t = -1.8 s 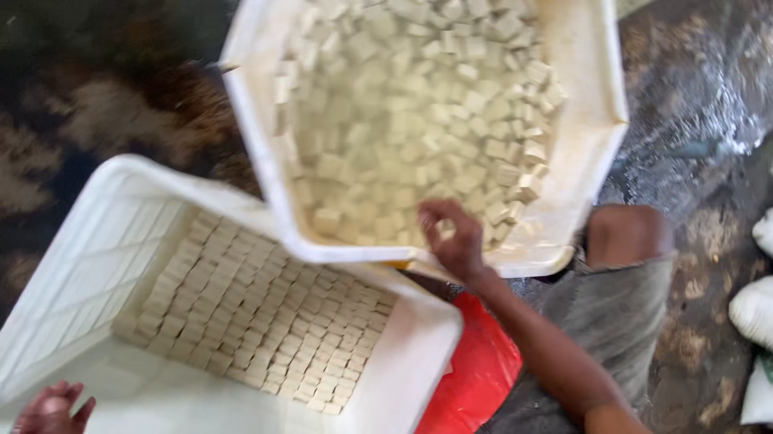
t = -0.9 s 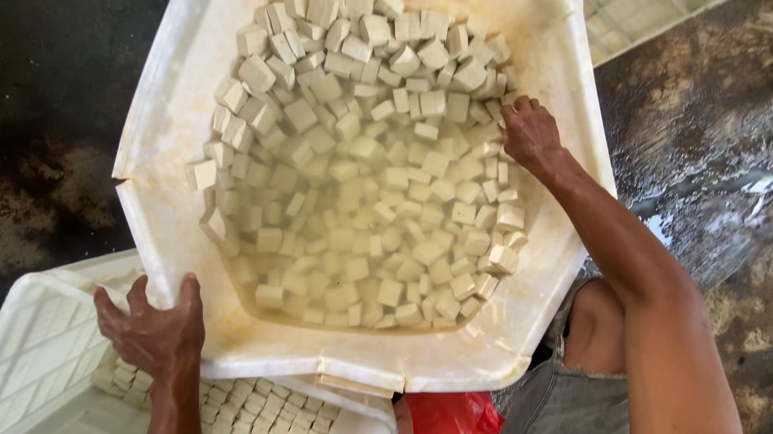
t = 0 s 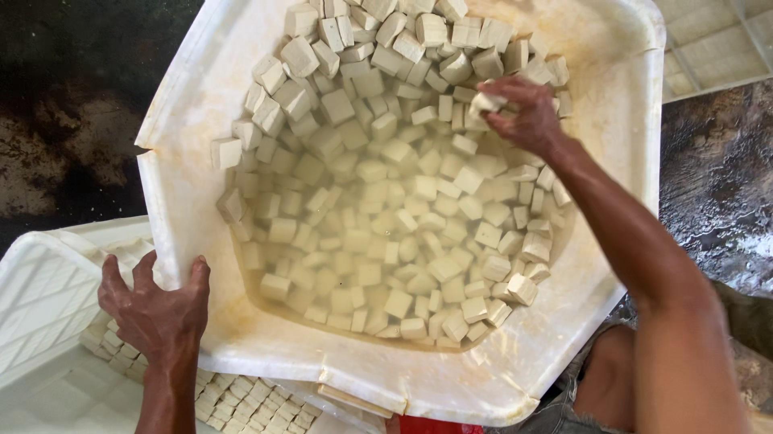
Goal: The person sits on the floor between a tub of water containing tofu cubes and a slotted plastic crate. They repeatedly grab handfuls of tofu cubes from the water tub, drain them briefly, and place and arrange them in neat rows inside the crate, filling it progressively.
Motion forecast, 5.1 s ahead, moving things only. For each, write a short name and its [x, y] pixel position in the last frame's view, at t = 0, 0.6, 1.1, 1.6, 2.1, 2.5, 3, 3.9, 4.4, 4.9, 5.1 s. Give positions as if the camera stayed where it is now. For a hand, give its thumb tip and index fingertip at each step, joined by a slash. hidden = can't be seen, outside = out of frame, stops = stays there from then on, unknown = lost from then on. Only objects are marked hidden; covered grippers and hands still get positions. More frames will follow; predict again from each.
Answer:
first handful of white tofu cubes: [487, 105] [467, 97] [429, 110] [427, 115] [393, 166] [286, 391] outside [117, 293] [122, 282] [132, 276] [117, 284]
left hand: [201, 269]/[155, 263] [204, 268]/[158, 261] [209, 266]/[158, 254] [210, 262]/[168, 252] [211, 238]/[157, 228] outside/[236, 410] outside [124, 293]/[75, 281] [151, 291]/[127, 281] [159, 285]/[119, 282] [162, 285]/[122, 281]
right hand: [483, 117]/[476, 91] [451, 107]/[470, 61] [426, 134]/[421, 91] [429, 142]/[425, 95] [392, 173]/[398, 141] [288, 414]/[302, 335] outside [98, 299]/[130, 279] [91, 288]/[129, 265] [128, 264]/[143, 261] [123, 276]/[126, 268]

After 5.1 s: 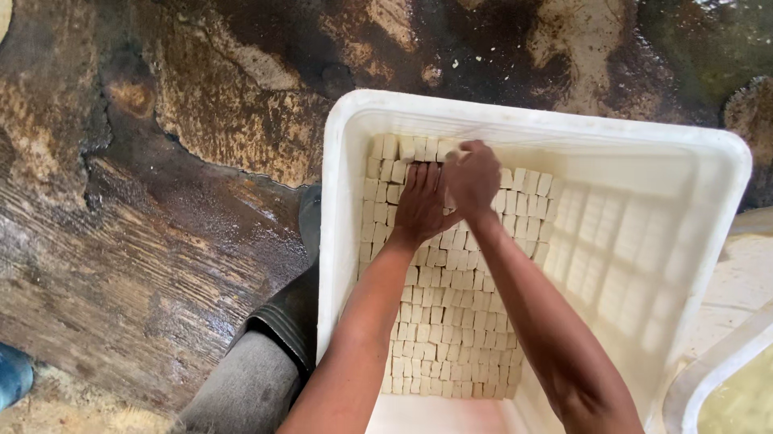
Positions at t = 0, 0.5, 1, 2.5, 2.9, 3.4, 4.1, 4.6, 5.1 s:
first handful of white tofu cubes: [428, 148] [401, 145] [421, 151] hidden hidden hidden hidden hidden hidden
left hand: [471, 204]/[448, 161] [461, 196]/[453, 167] [465, 200]/[444, 155] [670, 332]/[659, 281] [690, 246]/[654, 207] [686, 243]/[648, 219] [706, 247]/[672, 231] stops
right hand: [444, 153]/[449, 148] [401, 159]/[398, 148] [429, 162]/[436, 162] outside/[741, 430] [691, 333]/[726, 320] outside outside outside outside

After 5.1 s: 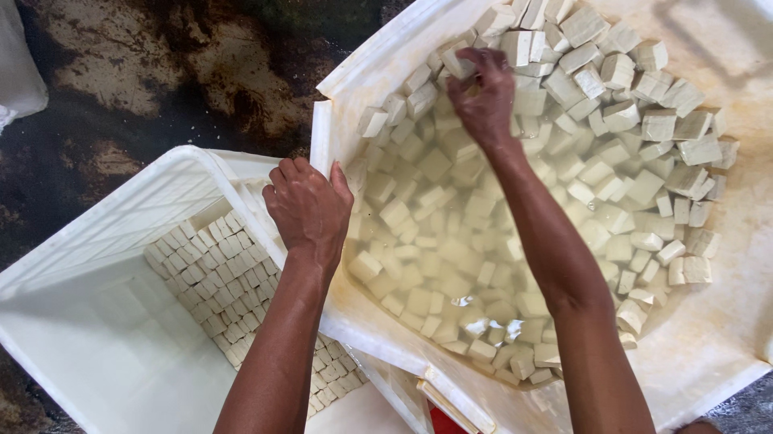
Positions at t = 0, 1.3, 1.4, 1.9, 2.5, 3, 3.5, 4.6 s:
second handful of white tofu cubes: [460, 61] [441, 105] [441, 104] [447, 105] [475, 175] outside outside outside
left hand: [336, 165]/[305, 176] [333, 164]/[303, 174] [334, 163]/[303, 173] [336, 162]/[306, 171] [350, 173]/[311, 151] outside/[435, 385] outside outside
right hand: [450, 81]/[464, 49] [406, 95]/[462, 104] [409, 95]/[466, 103] [415, 100]/[476, 97] [449, 202]/[502, 164] outside outside outside

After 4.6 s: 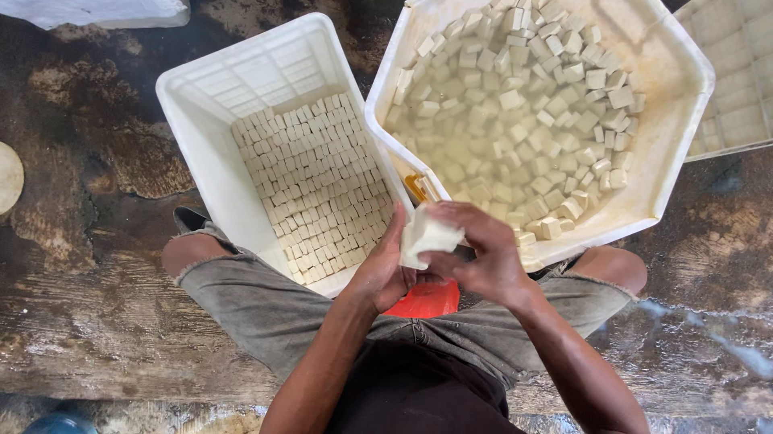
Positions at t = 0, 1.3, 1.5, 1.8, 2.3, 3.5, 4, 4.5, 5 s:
second handful of white tofu cubes: [429, 236] [310, 114] [304, 103] [299, 104] [303, 109] [298, 105] hidden hidden hidden
left hand: [393, 208]/[443, 224] [308, 123]/[284, 102] [313, 110]/[292, 97] [321, 125]/[298, 111] [325, 127]/[298, 110] [308, 138]/[287, 127] [330, 134]/[318, 129] [372, 119]/[347, 110] [376, 118]/[351, 112]
right hand: [427, 257]/[432, 206] [305, 102]/[317, 104] [290, 95]/[313, 93] [283, 94]/[307, 96] [301, 105]/[305, 112] [294, 110]/[305, 103] [508, 168]/[510, 161] [505, 150]/[509, 132] [477, 141]/[471, 124]

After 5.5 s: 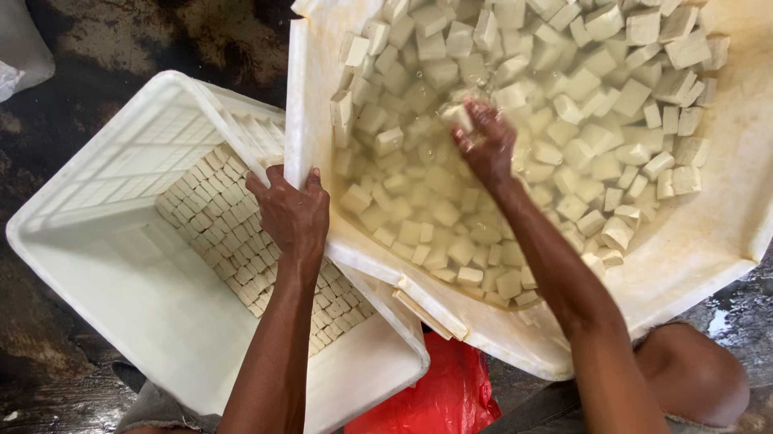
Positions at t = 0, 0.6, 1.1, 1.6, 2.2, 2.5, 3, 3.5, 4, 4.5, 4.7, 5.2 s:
third handful of white tofu cubes: [460, 117] [393, 132] [355, 207] [356, 208] [417, 158] [395, 96] [384, 109] [373, 118] [393, 207] [348, 400] [344, 413] outside
left hand: [316, 172]/[283, 172] [320, 171]/[285, 171] [320, 174]/[283, 175] [319, 170]/[285, 171] [329, 159]/[298, 162] [328, 160]/[297, 164] [326, 162]/[298, 167] [326, 157]/[297, 161] [313, 183]/[273, 166] [304, 369]/[371, 354] [307, 375]/[371, 362] [257, 410]/[309, 380]
right hand: [447, 126]/[454, 101] [385, 156]/[369, 126] [357, 217]/[334, 210] [363, 218]/[338, 204] [419, 160]/[421, 131] [380, 114]/[409, 63] [372, 137]/[386, 85] [364, 147]/[378, 90] [372, 252]/[414, 159] [345, 425]/[337, 404] outside/[321, 424] outside

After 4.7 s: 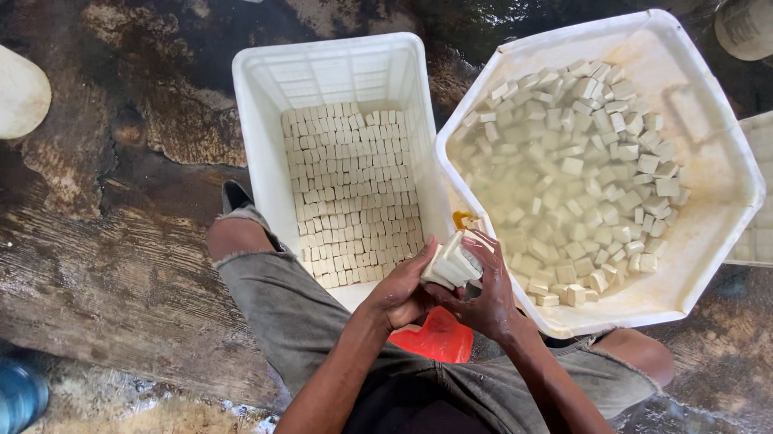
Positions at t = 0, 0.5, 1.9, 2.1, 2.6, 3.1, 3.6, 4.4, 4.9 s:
third handful of white tofu cubes: [453, 262] [421, 259] [383, 106] [384, 106] [381, 109] [381, 113] [380, 114] [383, 107] [383, 107]
left hand: [428, 238]/[464, 253] [399, 235]/[430, 239] [403, 128]/[395, 105] [405, 132]/[398, 113] [404, 130]/[399, 114] [403, 133]/[392, 113] [397, 128]/[379, 99] [346, 160]/[348, 141] [375, 229]/[377, 208]
right hand: [430, 288]/[464, 241] [411, 276]/[433, 237] [373, 103]/[405, 110] [371, 102]/[407, 110] [375, 100]/[391, 109] [386, 118]/[395, 121] [387, 119]/[395, 115] [485, 158]/[497, 138] [476, 151]/[482, 138]

